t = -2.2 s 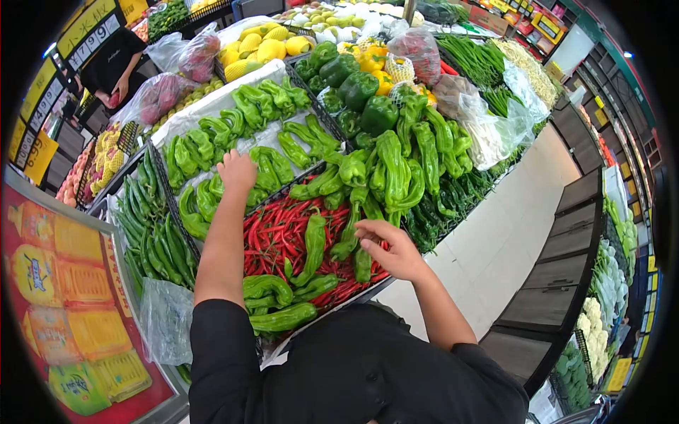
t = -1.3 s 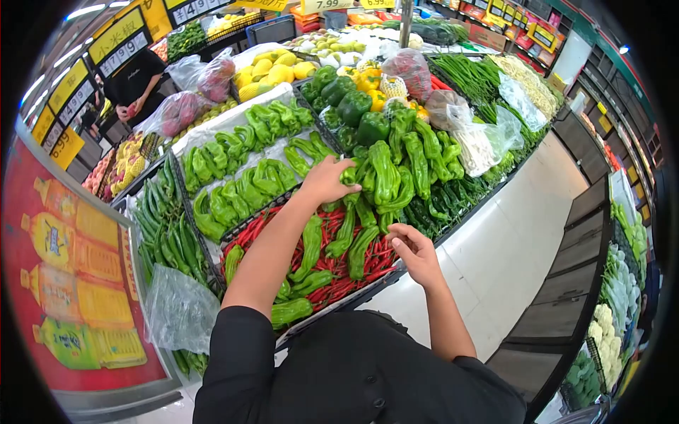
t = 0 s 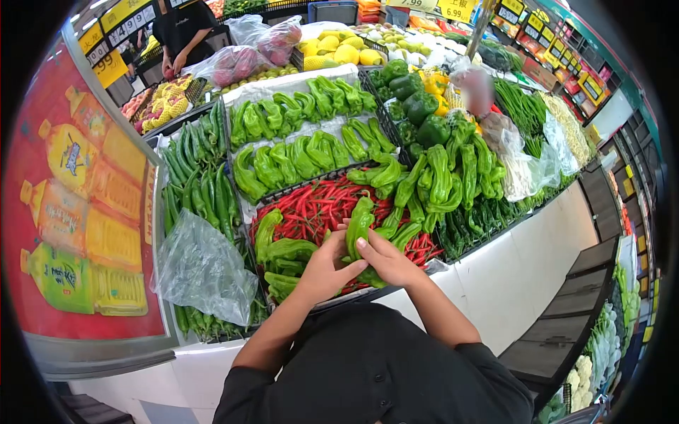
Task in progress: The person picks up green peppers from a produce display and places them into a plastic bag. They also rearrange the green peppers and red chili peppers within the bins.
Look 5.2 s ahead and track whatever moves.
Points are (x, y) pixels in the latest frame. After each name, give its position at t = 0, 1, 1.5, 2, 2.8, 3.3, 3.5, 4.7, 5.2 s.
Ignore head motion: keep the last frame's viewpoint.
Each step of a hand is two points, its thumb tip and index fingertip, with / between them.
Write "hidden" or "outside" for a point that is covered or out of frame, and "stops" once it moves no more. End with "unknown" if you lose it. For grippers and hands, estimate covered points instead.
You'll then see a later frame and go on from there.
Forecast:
green pepper: (360, 225) (335, 124) (328, 134) hidden hidden hidden hidden (330, 145) (330, 145)
curved green pepper: (387, 173) (387, 173) (387, 173) (387, 173) (391, 144) (418, 281) (393, 276) (342, 135) (345, 139)
left hand: (364, 264)/(357, 230) (337, 131)/(340, 111) (336, 146)/(335, 132) (389, 158)/(389, 144) (389, 161)/(398, 134) (413, 287)/(425, 266) (381, 271)/(396, 255) (259, 259)/(261, 249) (262, 258)/(265, 246)
right hand: (357, 239)/(345, 224) (377, 241)/(372, 226) (375, 241)/(373, 223) (377, 245)/(376, 226) (414, 271)/(421, 244) (424, 305)/(424, 280) (408, 301)/(393, 288) (358, 153)/(350, 144) (358, 143)/(358, 127)

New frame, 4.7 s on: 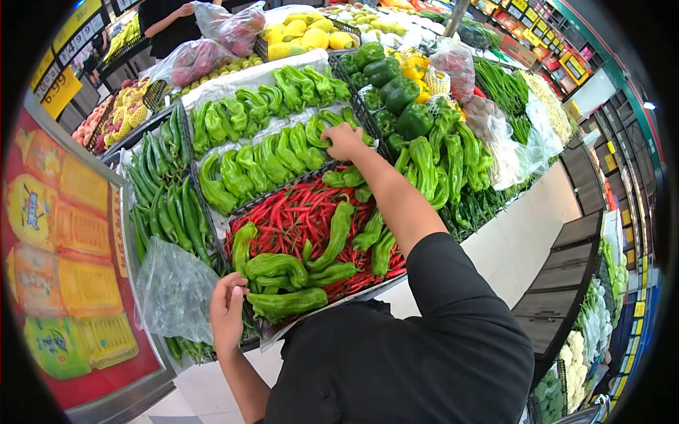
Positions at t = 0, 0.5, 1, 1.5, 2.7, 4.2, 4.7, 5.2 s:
long green pepper: (337, 233) (337, 233) (337, 233) (342, 226) (337, 122) (337, 129) stops
long slender green pepper: (397, 188) (397, 188) (397, 188) (397, 188) (397, 188) (397, 188) (399, 172) (396, 203)
left hand: (238, 287)/(238, 274) (241, 286)/(242, 272) (311, 252)/(310, 238) (343, 245)/(328, 231) (276, 289)/(267, 263) (367, 250)/(371, 234) (396, 187)/(384, 173) (395, 215)/(393, 204)
right hand: (333, 150)/(323, 140) (332, 141)/(331, 123) (453, 209)/(450, 192) (438, 252)/(436, 236) (340, 126)/(347, 108) (451, 243)/(450, 228) (459, 263)/(459, 250) (421, 259)/(422, 233)

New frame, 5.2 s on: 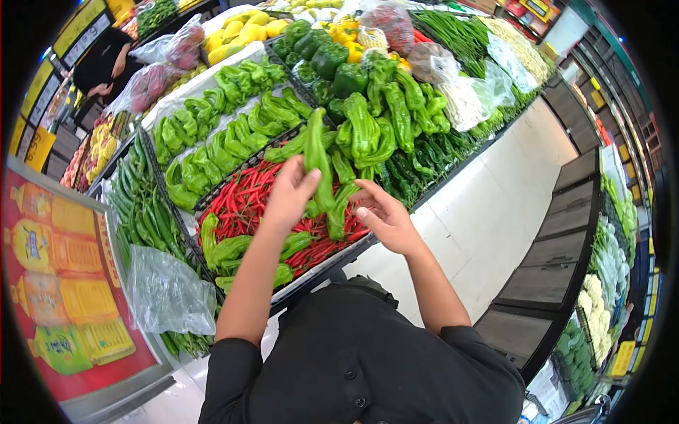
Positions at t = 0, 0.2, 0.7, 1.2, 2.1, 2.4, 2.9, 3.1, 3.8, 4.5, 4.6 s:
long slender green pepper: (316, 159) (317, 164) (286, 87) (286, 102) (294, 103) stops
smooth green pepper: (291, 147) (291, 147) (291, 147) (291, 147) (291, 147) (310, 133) (287, 188) (261, 212) (143, 177) (164, 172) (163, 172)
left hand: (319, 171)/(318, 161) (319, 199)/(317, 176) (222, 290)/(216, 275) (222, 309)/(215, 296) (300, 155)/(294, 138) (297, 142)/(292, 134) (262, 210)/(269, 198) (276, 243)/(272, 226) (162, 189)/(147, 186) (172, 179)/(164, 178) (170, 179)/(163, 179)
right hand: (358, 211)/(356, 184) (326, 199)/(332, 168) (290, 91)/(293, 76) (295, 107)/(296, 101) (409, 177)/(403, 159) (410, 198)/(409, 180) (302, 220)/(296, 202) (273, 237)/(269, 228) (274, 278)/(264, 263) (284, 271)/(275, 255) (283, 272)/(274, 255)

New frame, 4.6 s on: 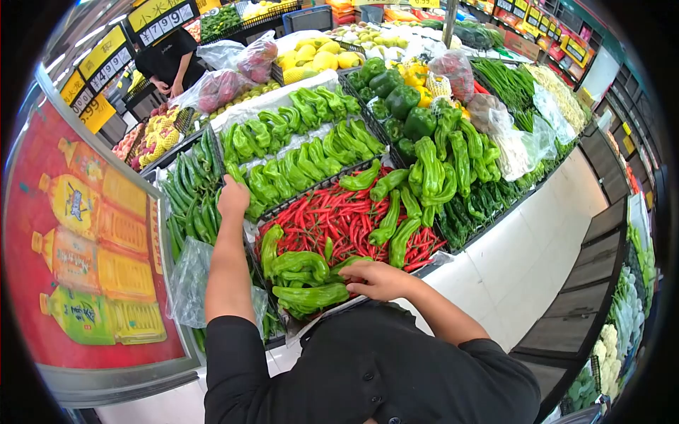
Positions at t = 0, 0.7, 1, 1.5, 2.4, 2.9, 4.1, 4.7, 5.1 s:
smooth green pepper: (236, 175) (239, 188) (240, 194) stops
large wrinkled green pepper: (431, 165) (431, 165) (425, 157) (432, 141) (303, 198) (255, 161) (267, 177) stops
bent green pepper: hidden hidden hidden hidden (435, 170) (435, 170) (435, 170) (431, 171) (409, 160)
left hand: (240, 183)/(231, 182) (249, 200)/(236, 191) (271, 247)/(266, 235) (278, 272)/(277, 261) (311, 226)/(290, 200) (273, 170)/(260, 151) (284, 199)/(270, 175) (283, 276)/(274, 259) (297, 268)/(294, 250)
right hand: (350, 289)/(342, 273) (410, 197)/(410, 181) (421, 172)/(440, 154) (443, 159)/(447, 147) (390, 223)/(380, 202) (398, 240)/(393, 223) (423, 196)/(438, 170) (427, 190)/(437, 161) (405, 188)/(424, 150)

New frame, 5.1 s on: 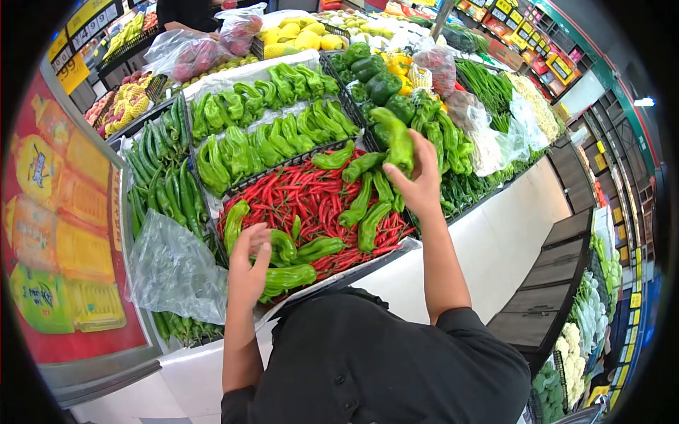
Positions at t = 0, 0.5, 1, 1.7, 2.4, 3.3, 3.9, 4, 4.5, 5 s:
bent green pepper: (396, 139) (281, 215) (268, 145) (257, 147) stops
stubby green pepper: (393, 161) (393, 161) (393, 161) (393, 161) (393, 161) (424, 135) (314, 182) (299, 183) (278, 131) (288, 128)
left hand: (268, 245)/(265, 226) (288, 226)/(287, 212) (242, 195)/(234, 178) (246, 174)/(239, 157) (285, 207)/(284, 188) (290, 228)/(292, 212) (319, 214)/(309, 190) (309, 212)/(290, 186) (284, 223)/(274, 196) (281, 230)/(275, 209)
right hand: (386, 168)/(409, 132) (299, 253)/(289, 210) (272, 151)/(276, 134) (259, 151)/(264, 140) (383, 167)/(397, 145) (425, 149)/(434, 133) (320, 184)/(320, 156) (304, 198)/(305, 172) (276, 138)/(284, 130) (282, 156)/(286, 143)

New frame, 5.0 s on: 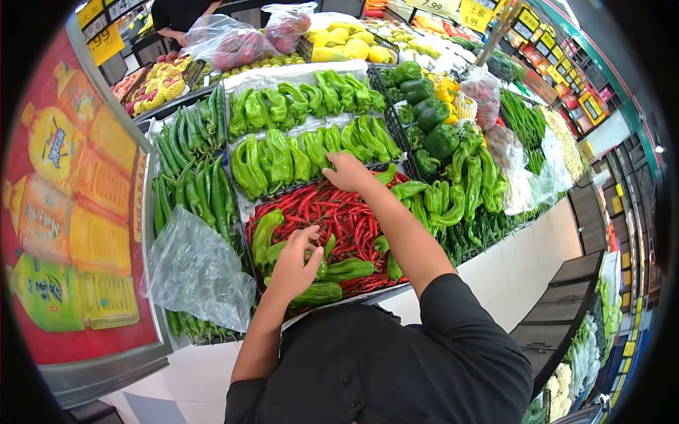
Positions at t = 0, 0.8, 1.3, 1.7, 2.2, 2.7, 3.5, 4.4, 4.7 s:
hooked green pepper: (455, 207) (455, 207) (460, 200) (469, 198) (410, 204) (330, 121) (328, 135) (315, 145) hidden
left hand: (320, 251)/(316, 228) (347, 267)/(350, 248) (350, 271)/(354, 254) (375, 253)/(378, 234) (402, 224)/(391, 203) (343, 125)/(316, 129) (335, 142)/(310, 137) (331, 168)/(323, 141) (378, 174)/(375, 145)
right hand: (325, 170)/(330, 156) (447, 215)/(461, 199) (456, 212)/(477, 200) (477, 218)/(485, 195) (430, 213)/(434, 186) (439, 219)/(437, 200) (452, 214)/(450, 203) (482, 283)/(484, 273) (472, 308)/(475, 298)

